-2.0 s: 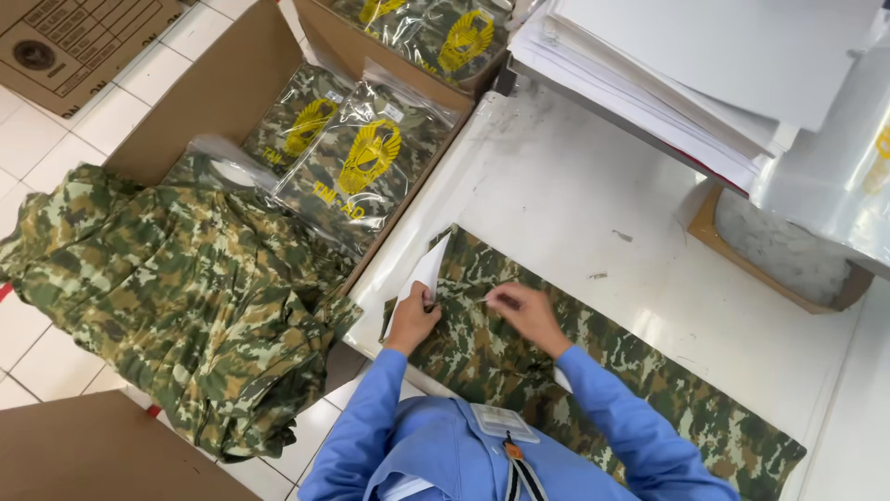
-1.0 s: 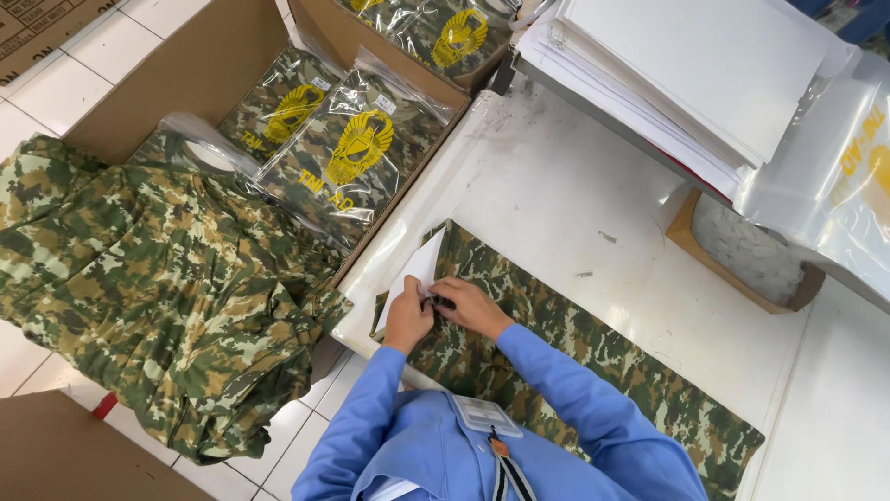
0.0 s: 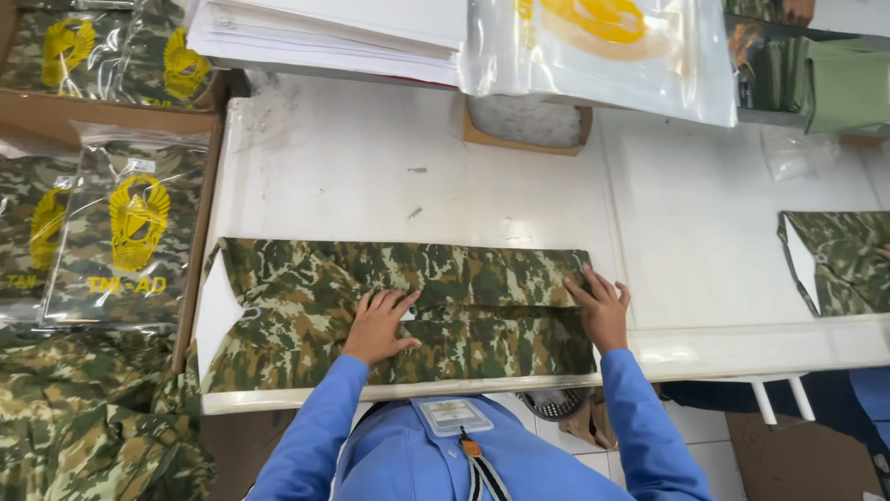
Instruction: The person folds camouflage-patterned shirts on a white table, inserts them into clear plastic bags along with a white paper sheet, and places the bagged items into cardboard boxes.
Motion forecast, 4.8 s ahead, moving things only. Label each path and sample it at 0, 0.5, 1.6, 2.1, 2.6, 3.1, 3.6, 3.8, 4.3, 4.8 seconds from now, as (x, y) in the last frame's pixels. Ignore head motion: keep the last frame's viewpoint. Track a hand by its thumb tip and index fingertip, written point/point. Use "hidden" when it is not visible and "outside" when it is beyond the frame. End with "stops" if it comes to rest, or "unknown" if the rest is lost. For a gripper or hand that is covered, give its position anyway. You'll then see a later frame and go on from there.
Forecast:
camouflage shirt: (403, 309) (386, 306) (403, 329) (404, 333) (407, 178) (405, 249) stops
white paper sheet: (217, 312) (211, 313) (389, 237) (386, 231) hidden hidden hidden hidden hidden hidden
clear plastic bag with yellow emblem: hidden hidden hidden hidden hidden hidden (611, 15) (609, 23) (608, 19) outside
clear plastic bag with yellow emblem: hidden hidden hidden hidden hidden hidden hidden hidden (604, 21) outside
left hand: (417, 339)/(418, 295) (419, 332)/(420, 311) (348, 287)/(329, 299) (343, 254)/(314, 258) (336, 212)/(338, 200) (391, 353)/(393, 335) (405, 342)/(395, 319) (404, 340)/(393, 319) (390, 329)/(389, 323) (402, 333)/(391, 316)
right hand: (589, 299)/(565, 283) (518, 287)/(534, 262) (462, 272)/(461, 266) (443, 237)/(458, 221) (500, 185)/(502, 178) (495, 296)/(484, 299) (545, 98)/(551, 52) (568, 97)/(555, 83) (610, 38)/(601, 47) (635, 2)/outside

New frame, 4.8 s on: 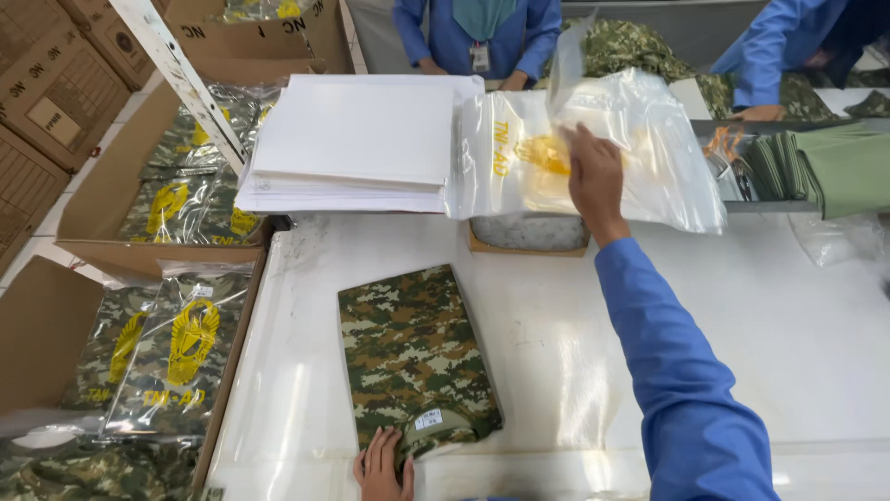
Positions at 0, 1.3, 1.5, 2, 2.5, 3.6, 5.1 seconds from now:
clear plastic bag with yellow emblem: (570, 118) (430, 433) (430, 431) (431, 421) (433, 419) (428, 404) (333, 396)
clear plastic bag with yellow emblem: (570, 118) (493, 305) (467, 300) (570, 144) (579, 155) stops
left hand: (410, 452)/(401, 433) (376, 465)/(372, 448) (373, 462)/(374, 449) (372, 462)/(378, 454) (368, 451)/(379, 455) (384, 397)/(371, 370) (396, 434)/(396, 436)
right hand: (577, 148)/(565, 127) (533, 337)/(562, 286) (510, 324)/(490, 311) (631, 126)/(665, 85) (565, 167)/(563, 158) (524, 422)/(526, 431) (402, 445)/(405, 449)

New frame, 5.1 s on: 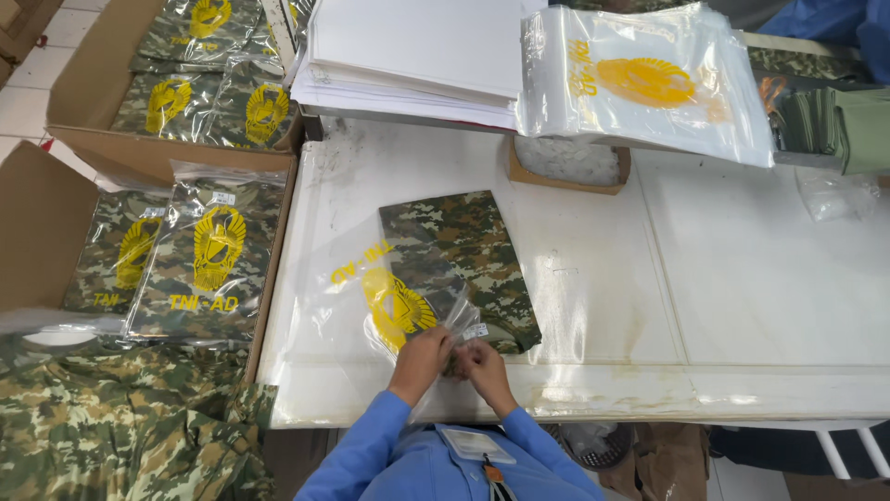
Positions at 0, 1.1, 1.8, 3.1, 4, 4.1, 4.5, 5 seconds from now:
clear plastic bag with yellow emblem: (394, 299) (372, 273) (387, 167) (438, 174) (443, 178) (445, 178) (453, 173) (414, 167)
left hand: (452, 338)/(449, 341) (362, 342)/(327, 328) (377, 217)/(359, 190) (390, 220)/(388, 213) (389, 223)/(388, 219) (389, 224)/(389, 220) (393, 213)/(387, 208) (381, 241)/(381, 236)
right hand: (454, 349)/(454, 354) (468, 287)/(471, 293) (472, 170)/(476, 175) (507, 203)/(507, 201) (505, 229)/(502, 224) (504, 241)/(501, 234) (397, 270)/(396, 269) (399, 246)/(394, 249)

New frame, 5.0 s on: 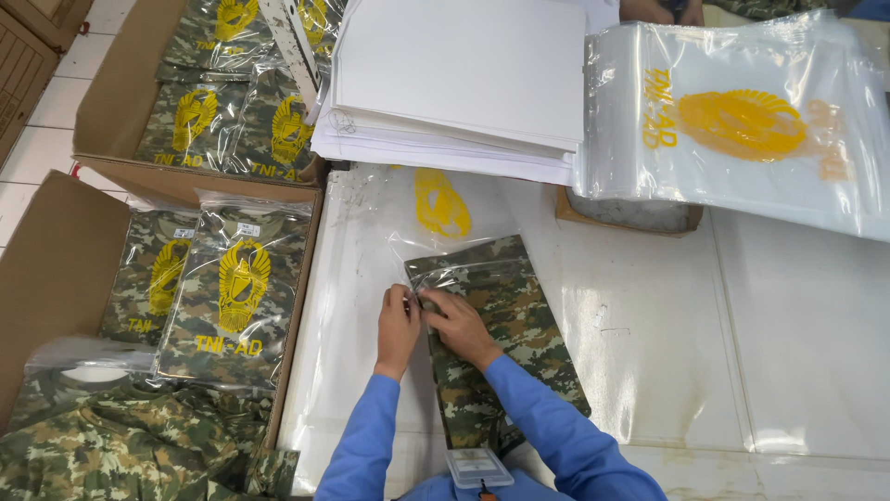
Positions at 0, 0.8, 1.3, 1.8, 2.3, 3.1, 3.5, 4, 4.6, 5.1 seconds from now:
camouflage shirt: (495, 341) (465, 369) (465, 369) (436, 305) (444, 316) (448, 320) (466, 320) (492, 298) (227, 315) (219, 314)
clear plastic bag with yellow emblem: (448, 220) (461, 226) (466, 348) (441, 315) (449, 327) (456, 326) (473, 320) (495, 291) (228, 306) (220, 309)
left hand: (408, 302)/(408, 297) (392, 302)/(380, 307) (379, 465)/(385, 476) (471, 477)/(413, 483) (461, 377)/(458, 346) (446, 456)/(419, 430) (523, 461)/(525, 433) outside/(391, 478) outside outside
right hand: (427, 312)/(422, 315) (529, 306)/(536, 310) (543, 464)/(550, 464) (555, 370)/(552, 370) (571, 389)/(575, 394) (588, 355)/(602, 332) (573, 327)/(597, 296) (520, 343)/(536, 332) (264, 337)/(290, 309) (205, 403)/(182, 379)

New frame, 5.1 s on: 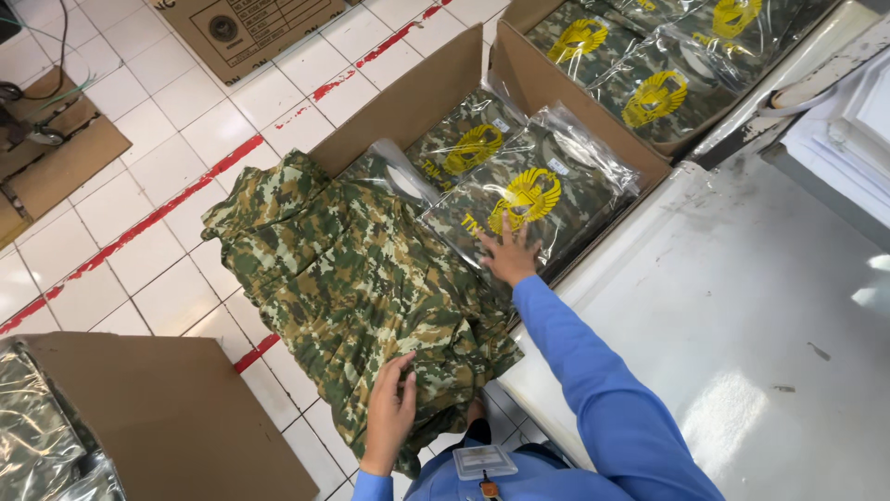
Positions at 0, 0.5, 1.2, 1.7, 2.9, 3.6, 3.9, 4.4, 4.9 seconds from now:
camouflage shirt: (528, 203) (546, 202) stops
clear plastic bag with yellow emblem: (530, 200) (550, 198) stops
camouflage shirt: (362, 299) (362, 299) (363, 304) (366, 317) outside outside outside outside (773, 462)
left hand: (413, 378)/(413, 354) (448, 389)/(427, 357) (358, 342)/(335, 337) (377, 387)/(391, 368) outside outside outside outside (614, 335)/(600, 320)
right hand: (481, 259)/(477, 230) (490, 262)/(497, 254) (393, 396)/(382, 398) (378, 372)/(393, 332) outside outside outside outside outside

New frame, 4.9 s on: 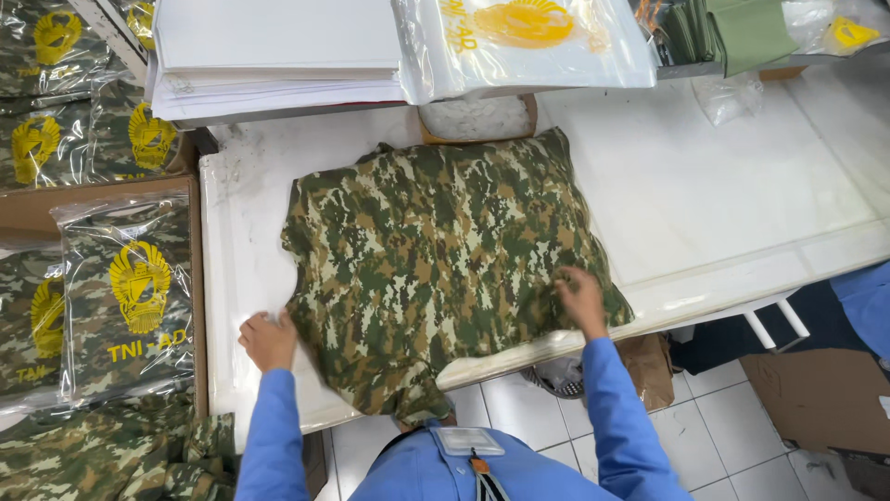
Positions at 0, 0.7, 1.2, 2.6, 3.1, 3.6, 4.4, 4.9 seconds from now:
camouflage shirt: (445, 264) (454, 295) (454, 326) (436, 293) stops
left hand: (284, 315)/(265, 317) (295, 391)/(275, 384) (334, 313)/(319, 291) (313, 395)/(286, 387) (312, 394)/(284, 388) (314, 299)/(288, 289) (406, 212)/(394, 197) (409, 201)/(398, 183)
right hand: (557, 283)/(561, 269) (630, 338)/(644, 335) (557, 251)/(561, 233) (413, 152)/(413, 151) (400, 134)/(398, 135) (437, 168)/(430, 159) (681, 62)/(679, 51) (668, 71)/(675, 68)

